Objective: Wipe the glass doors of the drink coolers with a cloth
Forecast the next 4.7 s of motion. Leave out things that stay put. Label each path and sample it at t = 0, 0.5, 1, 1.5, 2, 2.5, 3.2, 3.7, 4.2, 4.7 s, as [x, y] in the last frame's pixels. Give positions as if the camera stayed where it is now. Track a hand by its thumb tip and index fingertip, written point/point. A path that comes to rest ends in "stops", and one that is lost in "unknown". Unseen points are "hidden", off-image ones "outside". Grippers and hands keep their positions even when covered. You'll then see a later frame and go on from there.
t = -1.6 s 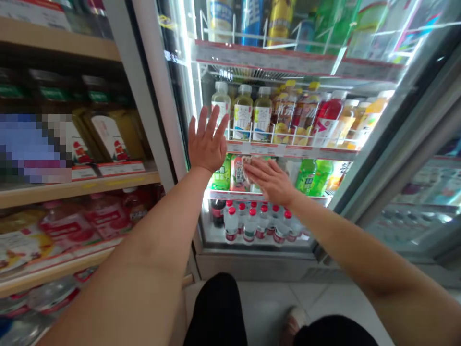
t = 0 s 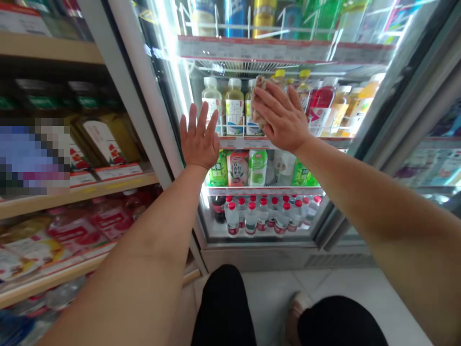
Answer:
crumpled beige patterned cloth: [264, 101] [258, 124] [289, 106] [319, 98] [321, 112] [322, 130] [317, 90] [317, 95] [319, 131] [319, 141]
right hand: [262, 126]/[248, 102] [260, 141]/[244, 123] [281, 131]/[273, 107] [311, 125]/[305, 101] [311, 133]/[308, 109] [309, 147]/[313, 123] [307, 115]/[311, 81] [305, 118]/[313, 87] [307, 148]/[308, 124] [310, 157]/[304, 140]

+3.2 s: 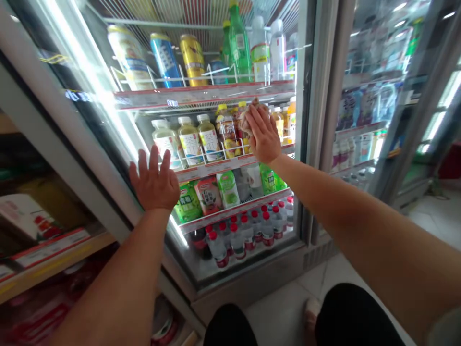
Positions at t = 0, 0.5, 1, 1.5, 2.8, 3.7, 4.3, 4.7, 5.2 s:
crumpled beige patterned cloth: [251, 118] [253, 122] [265, 147] [269, 154] [254, 110] [259, 131] [265, 152] [270, 165] [275, 175]
right hand: [251, 137]/[244, 113] [251, 140]/[248, 117] [262, 162]/[255, 143] [267, 168]/[258, 156] [249, 128]/[246, 107] [255, 150]/[249, 132] [260, 167]/[254, 152] [266, 177]/[259, 164] [271, 186]/[264, 174]

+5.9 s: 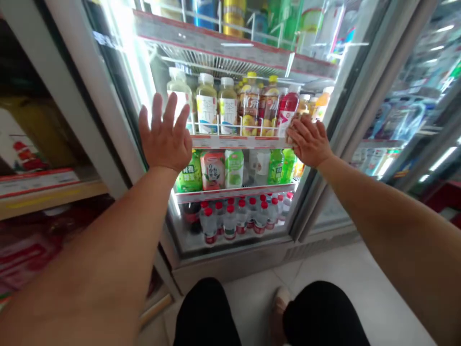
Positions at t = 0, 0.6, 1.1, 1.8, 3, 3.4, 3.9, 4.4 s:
crumpled beige patterned cloth: [300, 131] [283, 66] [281, 90] [280, 135] [298, 79] [292, 92] [293, 108] [295, 123]
right hand: [292, 146]/[285, 131] [274, 89]/[277, 59] [273, 108]/[275, 81] [271, 152]/[269, 133] [286, 93]/[295, 60] [281, 107]/[287, 78] [282, 125]/[284, 101] [286, 139]/[286, 119]

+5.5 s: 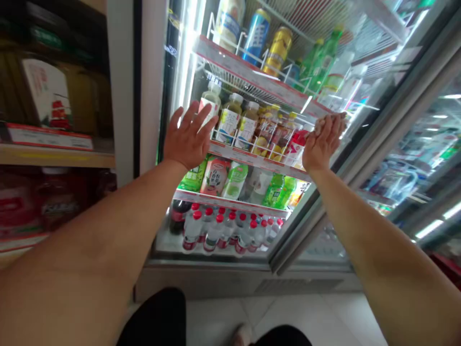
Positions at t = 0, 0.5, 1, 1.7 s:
crumpled beige patterned cloth: [328, 128] [313, 120] [308, 140] [317, 161]
right hand: [312, 136]/[326, 117] [296, 132]/[309, 112] [292, 157]/[293, 139] [299, 167]/[316, 152]

